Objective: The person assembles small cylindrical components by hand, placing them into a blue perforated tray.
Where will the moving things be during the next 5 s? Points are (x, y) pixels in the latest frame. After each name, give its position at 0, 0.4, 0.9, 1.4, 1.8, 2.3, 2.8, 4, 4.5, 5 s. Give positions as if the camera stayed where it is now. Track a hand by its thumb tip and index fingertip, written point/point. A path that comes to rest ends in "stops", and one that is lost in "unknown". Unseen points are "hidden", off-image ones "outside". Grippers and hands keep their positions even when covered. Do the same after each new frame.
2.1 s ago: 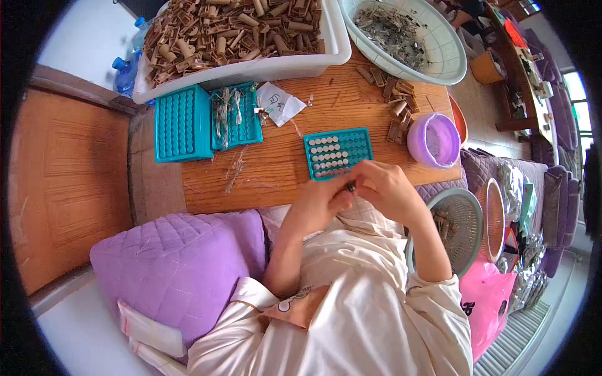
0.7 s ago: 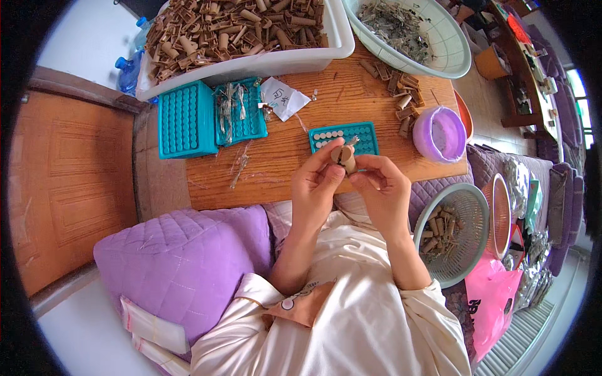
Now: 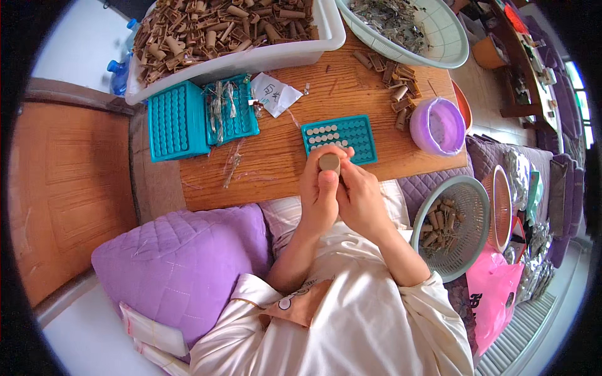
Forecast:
brown plastic half-shell housing: (325, 164) (298, 154) (320, 149) (338, 161) (348, 166) (353, 168) (354, 168) hidden hidden hidden
brown plastic half-shell cover: (334, 164) (304, 151) (323, 146) (342, 161) (352, 167) (357, 168) (358, 169) hidden hidden hidden
left hand: (330, 174)/(338, 152) (278, 156)/(302, 136) (305, 151)/(309, 132) (320, 152)/(340, 142) (335, 159)/(356, 149) (343, 153)/(361, 151) (347, 154)/(363, 150) (231, 13)/(242, 3) outside (399, 104)/(392, 85)
right hand: (325, 183)/(331, 163) (436, 119)/(435, 115) (438, 121)/(435, 113) (402, 133)/(399, 127) (363, 148)/(361, 145) (370, 155)/(369, 152) (367, 152)/(365, 147) (453, 87)/(446, 81) (403, 9)/(399, 8) (433, 43)/(423, 38)

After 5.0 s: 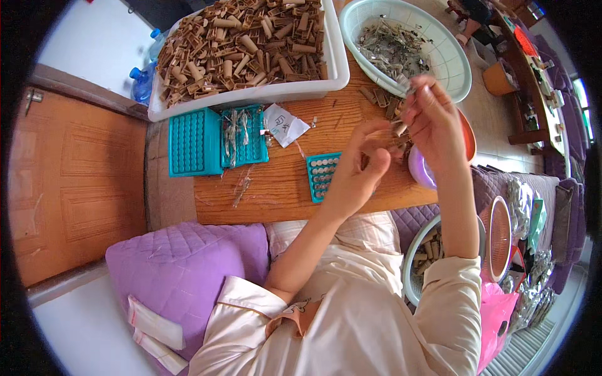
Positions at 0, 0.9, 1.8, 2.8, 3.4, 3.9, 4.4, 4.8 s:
brown plastic half-shell housing: (364, 161) (324, 209) (319, 215) (325, 215) (328, 213) (320, 203) (317, 195) (321, 191)
LED wire bundle with circuit board: (408, 87) (349, 209) (348, 216) (334, 219) (334, 218) (321, 203) (317, 194) (323, 195)
left hand: (387, 149)/(387, 127) (349, 205)/(348, 192) (339, 218)/(333, 202) (325, 232)/(326, 196) (328, 231)/(331, 194) (312, 206)/(320, 183) (302, 192)/(310, 173) (318, 200)/(316, 179)
right hand: (426, 87)/(418, 82) (353, 202)/(348, 184) (344, 222)/(353, 209) (340, 226)/(346, 222) (342, 225)/(345, 222) (340, 216)/(342, 200) (339, 210)/(337, 185) (330, 198)/(326, 178)

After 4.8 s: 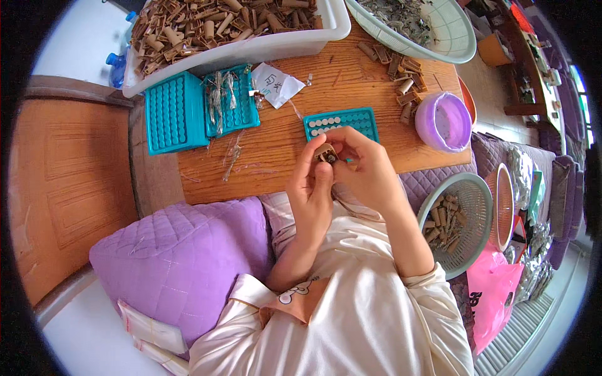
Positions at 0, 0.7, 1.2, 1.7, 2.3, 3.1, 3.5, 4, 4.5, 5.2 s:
brown plastic half-shell housing: (325, 153) (311, 146) (312, 152) (314, 153) (337, 156) (314, 159) (318, 158) (330, 161) (358, 181) (325, 170)
LED wire bundle with circuit board: (328, 157) (311, 143) (312, 145) (314, 145) (337, 154) (314, 152) (318, 150) (330, 160) (358, 181) (326, 163)
silver button cell battery: hidden hidden hidden (351, 147) (342, 156) (314, 156) (318, 154) hidden hidden (326, 166)
left hand: (324, 163)/(318, 139) (308, 144)/(307, 126) (310, 146)/(314, 132) (312, 151)/(317, 135) (339, 165)/(341, 144) (313, 155)/(321, 142) (318, 154)/(324, 140) (335, 168)/(339, 148) (362, 192)/(369, 175) (327, 168)/(334, 153)
right hand: (336, 160)/(330, 137) (353, 138)/(353, 130) (338, 148)/(336, 134) (359, 141)/(357, 130) (353, 156)/(352, 149) (358, 149)/(357, 143) (355, 150)/(353, 142) (342, 166)/(342, 156) (371, 174)/(369, 153) (396, 105)/(393, 97)

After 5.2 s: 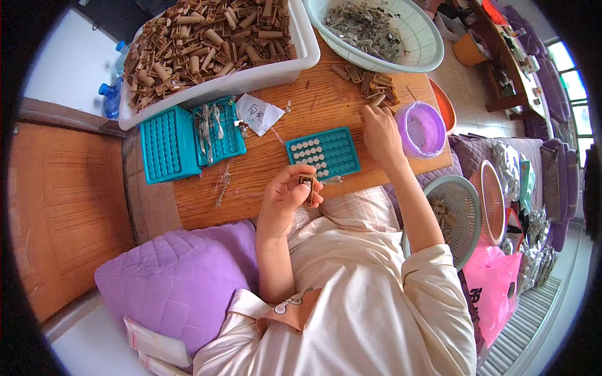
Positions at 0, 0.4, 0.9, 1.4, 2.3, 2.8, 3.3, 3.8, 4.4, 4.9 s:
brown plastic half-shell housing: (306, 189) (309, 180) (314, 176) (311, 172) (301, 170) (303, 182) (293, 177) (290, 179) (304, 170) (314, 173)
LED wire bundle with circuit board: (306, 182) (307, 173) (312, 169) (307, 166) (306, 167) hidden hidden hidden hidden hidden
brown plastic half-shell cover: hidden hidden (372, 134) (350, 151) (314, 168) (311, 181) (298, 175) (295, 177) (306, 168) (317, 172)
silver button cell battery: (306, 185) (309, 176) (313, 172) (311, 169) hidden hidden hidden hidden hidden hidden
left hand: (307, 187)/(312, 173) (299, 179)/(303, 157) (307, 175)/(308, 154) (307, 174)/(304, 151) (309, 182)/(299, 157) (315, 188)/(311, 165) (288, 178)/(297, 158) (280, 180)/(297, 157) (288, 175)/(295, 154) (292, 170)/(311, 157)
right hand: (370, 121)/(366, 114) (345, 144)/(344, 120) (370, 135)/(369, 131) (354, 159)/(352, 131) (319, 183)/(320, 166) (313, 197)/(311, 175) (378, 158)/(375, 143) (411, 124)/(410, 121) (427, 120)/(426, 117) (410, 123)/(407, 120)

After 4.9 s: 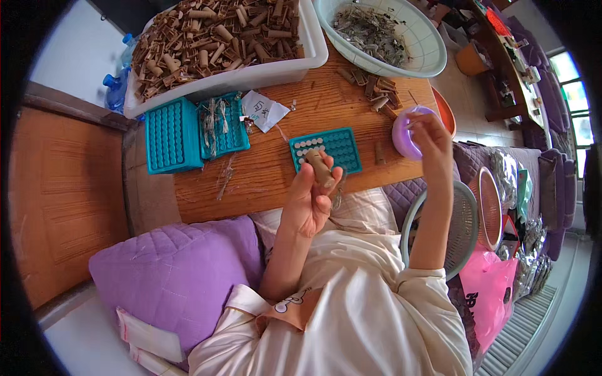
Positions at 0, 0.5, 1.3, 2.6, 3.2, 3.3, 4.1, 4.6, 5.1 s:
brown plastic half-shell housing: (319, 169) (339, 182) (347, 186) hidden hidden hidden hidden hidden hidden
brown plastic half-shell cover: (322, 168) (342, 182) (350, 186) hidden hidden hidden hidden hidden hidden
brown plastic half-shell housing: hidden hidden hidden hidden hidden hidden hidden (336, 144) (333, 156)
LED wire bundle with circuit board: hidden hidden hidden hidden hidden (401, 58) (430, 63) (390, 166) (378, 218)
small thin pin: (411, 121) (346, 164) hidden hidden hidden hidden hidden hidden hidden
left hand: (298, 165)/(316, 153) (325, 175)/(344, 164) (340, 180)/(352, 168) (198, 48)/(185, 47) (206, 58)/(195, 51) (202, 57)/(189, 48) (205, 24)/(227, 17) (362, 131)/(357, 119) (342, 144)/(340, 130)
right hand: (413, 125)/(410, 122) (353, 162)/(351, 159) (361, 174)/(360, 172) (455, 173)/(451, 168) (398, 58)/(397, 56) (400, 53)/(401, 52) (456, 56)/(443, 50) (401, 162)/(400, 161) (402, 205)/(388, 199)

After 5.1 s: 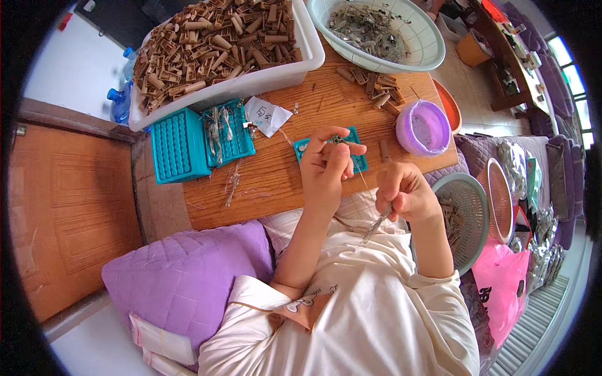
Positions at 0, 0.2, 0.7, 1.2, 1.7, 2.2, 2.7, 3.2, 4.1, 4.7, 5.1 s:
brown plastic half-shell housing: (336, 157) (335, 162) (333, 173) (327, 195) (324, 195) (328, 187) (322, 177) (321, 184) (305, 170) (309, 164) (284, 184)
LED wire bundle with circuit board: (383, 216) (391, 214) (409, 170) (359, 195) (362, 192) (363, 189) (352, 181) (328, 186) (305, 168) (311, 166) (282, 179)
left hand: (343, 144)/(341, 130) (343, 151)/(339, 137) (356, 172)/(347, 159) (359, 190)/(348, 181) (353, 199)/(350, 177) (358, 194)/(358, 176) (308, 170)/(323, 145) (328, 202)/(315, 167) (292, 170)/(298, 149) (311, 170)/(306, 151) (281, 181)/(279, 160)
right hand: (406, 201)/(392, 196) (419, 194)/(404, 189) (427, 179)/(425, 172) (367, 199)/(364, 180) (359, 197)/(362, 178) (361, 191)/(370, 178) (353, 189)/(361, 173) (332, 194)/(338, 190) (332, 186)/(329, 161) (317, 169)/(313, 151) (341, 143)/(341, 135)

